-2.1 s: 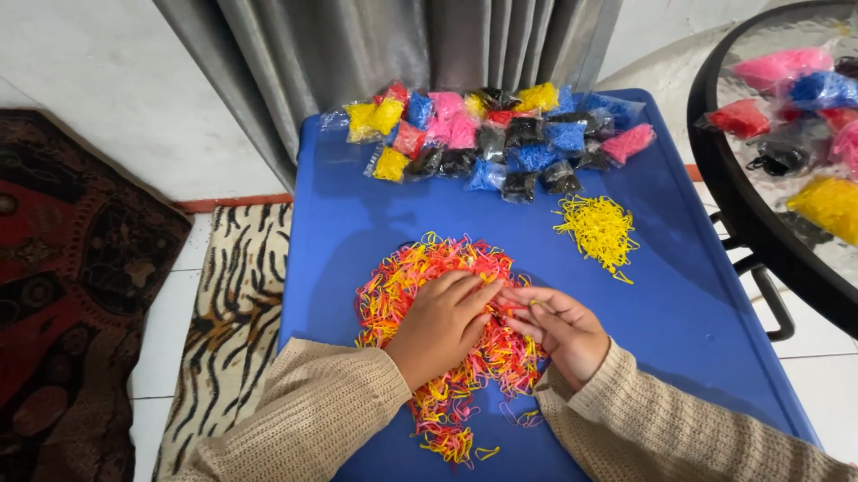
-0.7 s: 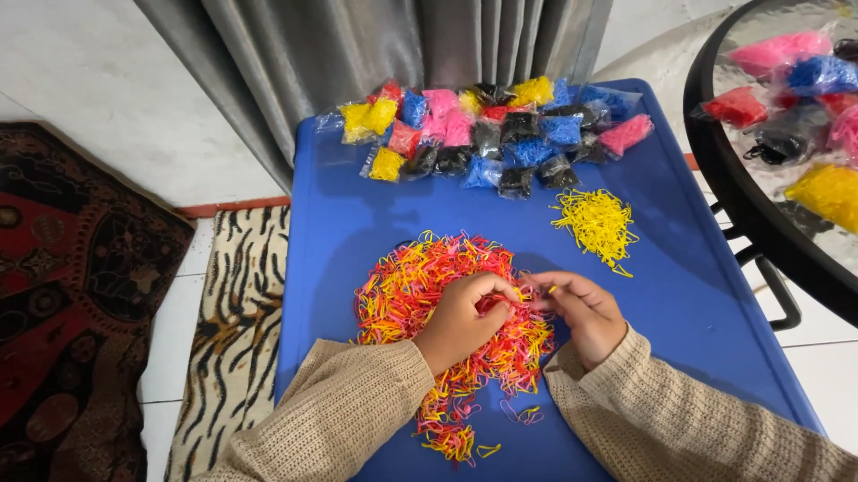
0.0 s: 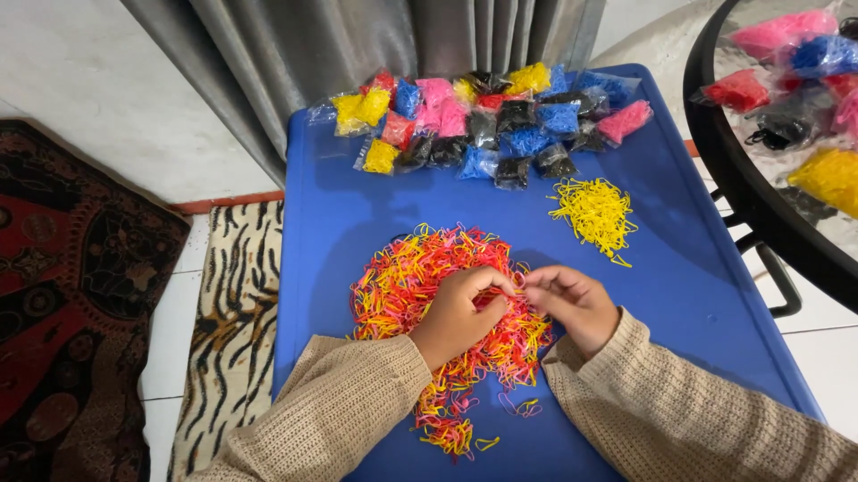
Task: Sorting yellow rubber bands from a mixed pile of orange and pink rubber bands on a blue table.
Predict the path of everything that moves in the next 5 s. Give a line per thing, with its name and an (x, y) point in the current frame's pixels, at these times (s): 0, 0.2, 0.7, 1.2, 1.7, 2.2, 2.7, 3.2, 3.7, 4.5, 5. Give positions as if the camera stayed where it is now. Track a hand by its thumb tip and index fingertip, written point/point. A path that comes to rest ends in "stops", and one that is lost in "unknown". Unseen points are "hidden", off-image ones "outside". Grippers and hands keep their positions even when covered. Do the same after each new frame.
small bunch of yellow rubber bands: (523, 285) (522, 290) (553, 280) (539, 275) (539, 283) (538, 281) (532, 290) (531, 287) (562, 282) (543, 295) (536, 282)
left hand: (501, 296)/(516, 291) (500, 298)/(514, 298) (508, 304)/(527, 286) (497, 289)/(522, 286) (505, 286)/(520, 273) (507, 286)/(519, 274) (509, 294)/(529, 283) (506, 292)/(526, 281) (544, 369)/(549, 320) (518, 304)/(519, 295) (522, 305)/(522, 297)
right hand: (532, 293)/(527, 280) (531, 292)/(531, 285) (558, 277)/(557, 267) (546, 278)/(538, 266) (536, 292)/(534, 279) (546, 279)/(540, 279) (542, 285)/(540, 280) (535, 287)/(534, 277) (576, 270)/(570, 267) (525, 308)/(527, 283) (539, 284)/(536, 284)

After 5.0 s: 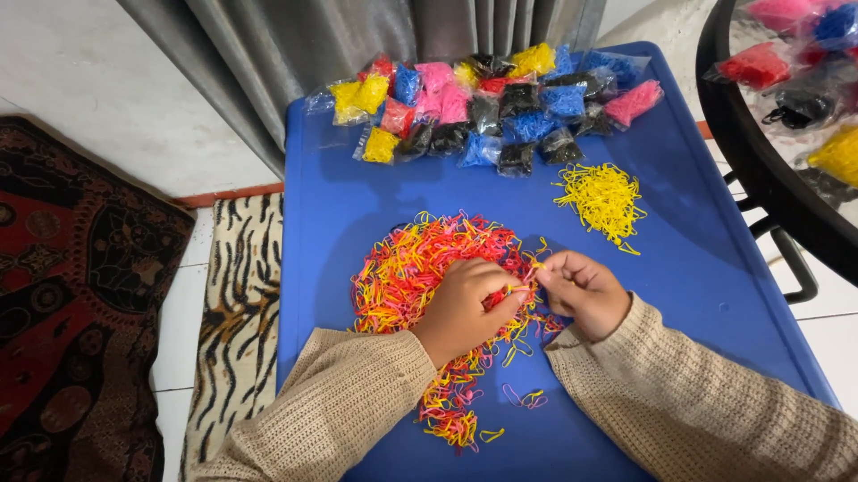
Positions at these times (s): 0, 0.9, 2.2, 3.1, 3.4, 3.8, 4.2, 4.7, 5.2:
small bunch of yellow rubber bands: (539, 272) (618, 209) hidden hidden hidden hidden hidden hidden hidden
small bunch of yellow rubber bands: hidden hidden (528, 287) (536, 286) (551, 268) (569, 246) (565, 277) (553, 283) (575, 270)
left hand: (524, 296)/(524, 288) (520, 298)/(532, 287) (520, 292)/(531, 257) (520, 298)/(528, 261) (531, 309)/(536, 258) (545, 328)/(547, 301) (522, 297)/(528, 282) (524, 299)/(524, 288) (518, 282)/(521, 273)
right hand: (542, 274)/(539, 274) (617, 213)/(620, 205) (536, 287)/(538, 286) (547, 284)/(534, 280) (522, 296)/(524, 294) (590, 244)/(578, 248) (562, 263)/(548, 255) (531, 294)/(531, 286) (587, 258)/(575, 259)

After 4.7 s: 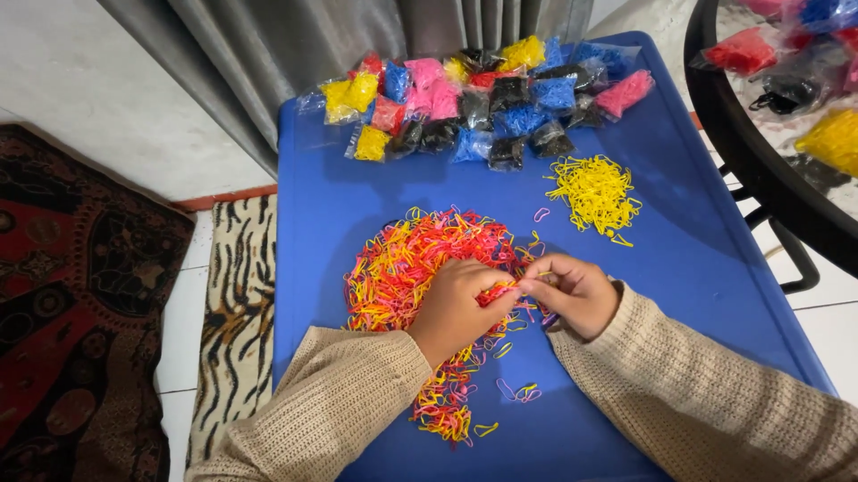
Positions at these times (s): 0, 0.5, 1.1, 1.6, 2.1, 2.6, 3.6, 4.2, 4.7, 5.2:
small bunch of yellow rubber bands: (547, 277) (569, 264) hidden hidden (521, 279) (522, 275) (522, 277) (527, 281) (526, 285) (538, 265)
left hand: (517, 293)/(517, 283) (509, 276)/(513, 267) (528, 321)/(506, 290) (511, 297)/(515, 290) (515, 287)/(518, 278) (513, 283)/(514, 274) (516, 289)/(516, 278) (516, 292)/(519, 283) (520, 296)/(515, 293) (515, 289)/(506, 280)
right hand: (525, 288)/(525, 281) (580, 251)/(568, 253) (563, 255)/(561, 244) (554, 263)/(531, 260) (528, 278)/(515, 269) (532, 276)/(523, 276) (530, 284)/(529, 278) (517, 297)/(523, 275) (532, 279)/(530, 295) (552, 255)/(545, 272)

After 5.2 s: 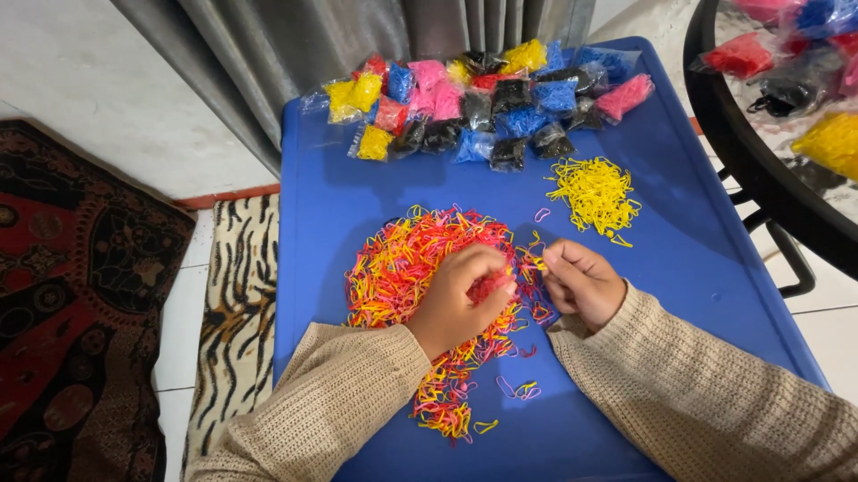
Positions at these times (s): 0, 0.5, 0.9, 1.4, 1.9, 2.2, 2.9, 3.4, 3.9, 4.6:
small bunch of yellow rubber bands: (538, 262) (562, 239) hidden hidden hidden hidden hidden hidden hidden hidden
clump of mixed orange, pink and yellow rubber bands: hidden hidden hidden hidden hidden hidden (505, 304) (492, 287) (486, 284) (478, 280)
left hand: (516, 285)/(507, 275) (515, 298)/(500, 308) (514, 292)/(505, 294) (503, 281)/(510, 274) (467, 258)/(489, 245) (443, 240)/(462, 225) (509, 322)/(521, 271) (489, 289)/(502, 269) (485, 286)/(489, 269) (485, 284)/(488, 267)
right hand: (552, 253)/(544, 269) (572, 232)/(561, 242) (632, 182)/(617, 170) (535, 248)/(537, 214) (515, 291)/(497, 260) (505, 328)/(497, 299) (500, 305)/(501, 282) (521, 282)/(505, 273) (512, 304)/(505, 270) (516, 294)/(514, 282)

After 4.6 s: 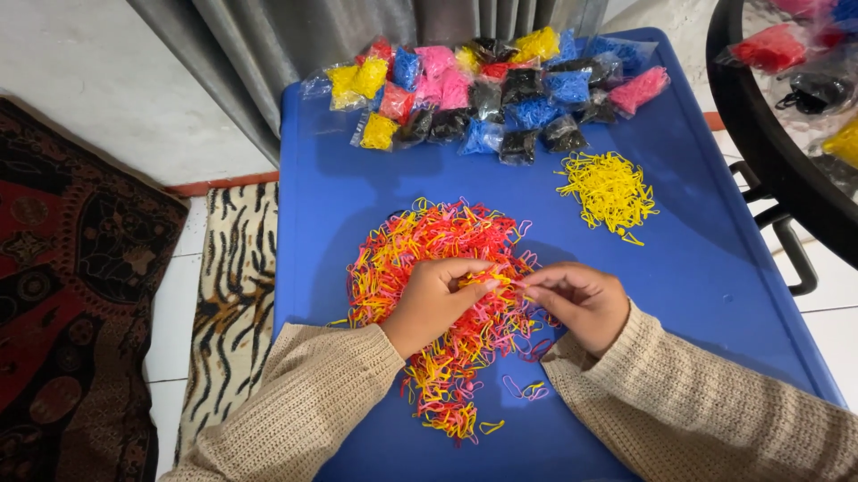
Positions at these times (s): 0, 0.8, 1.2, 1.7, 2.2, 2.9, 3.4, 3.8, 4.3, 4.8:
small bunch of yellow rubber bands: (515, 283) (541, 280) (516, 294) (524, 304) (526, 284) (519, 289) (523, 285) (517, 297) (583, 220) hidden
clump of mixed orange, pink and yellow rubber bands: (487, 278) (485, 276) (495, 290) (501, 299) (495, 283) hidden hidden hidden hidden hidden
left hand: (494, 283)/(497, 266) (494, 283)/(497, 264) (514, 297)/(512, 265) (520, 311)/(528, 272) (510, 294)/(509, 260) (509, 298)/(505, 290) (504, 292)/(511, 272) (503, 291)/(507, 289) (490, 274)/(489, 276) (472, 264)/(471, 245)
right hand: (524, 294)/(523, 282) (554, 274)/(535, 265) (517, 310)/(511, 279) (522, 307)/(516, 297) (525, 284)/(528, 284) (524, 288)/(524, 290) (525, 288)/(528, 292) (522, 297)/(521, 295) (585, 217)/(586, 217) (656, 198)/(648, 160)

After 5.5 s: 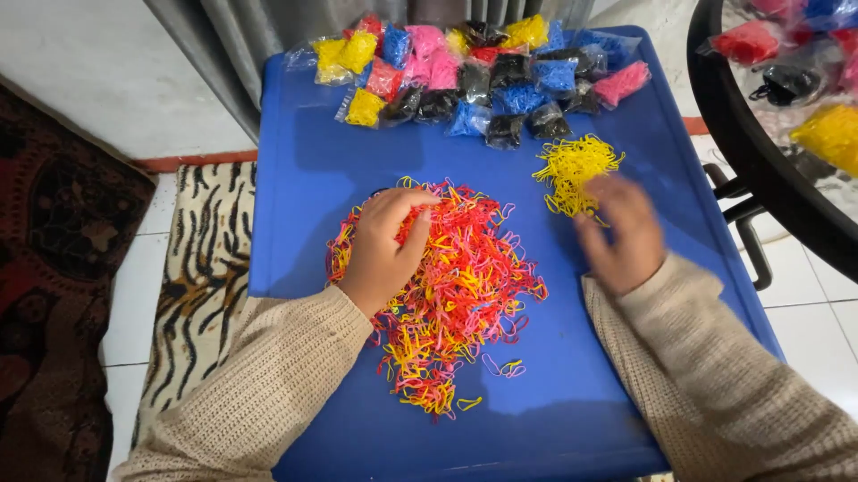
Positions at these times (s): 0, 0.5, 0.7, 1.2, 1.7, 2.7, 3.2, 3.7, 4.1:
small bunch of yellow rubber bands: hidden hidden hidden (471, 240) (473, 237) (456, 266) (478, 233) (515, 232) (460, 264)
left hand: (425, 210)/(441, 202) (438, 221)/(451, 208) (492, 288)/(487, 222) (465, 251)/(473, 228) (454, 243)/(467, 228) (471, 273)/(463, 232) (459, 252)/(464, 216) (460, 249)/(466, 212) (463, 259)/(477, 205)
right hand: (577, 216)/(586, 189) (466, 264)/(456, 260) (471, 256)/(472, 247) (478, 242)/(474, 232) (484, 235)/(479, 226) (463, 268)/(466, 257) (491, 229)/(489, 227) (519, 214)/(515, 214) (463, 277)/(456, 252)

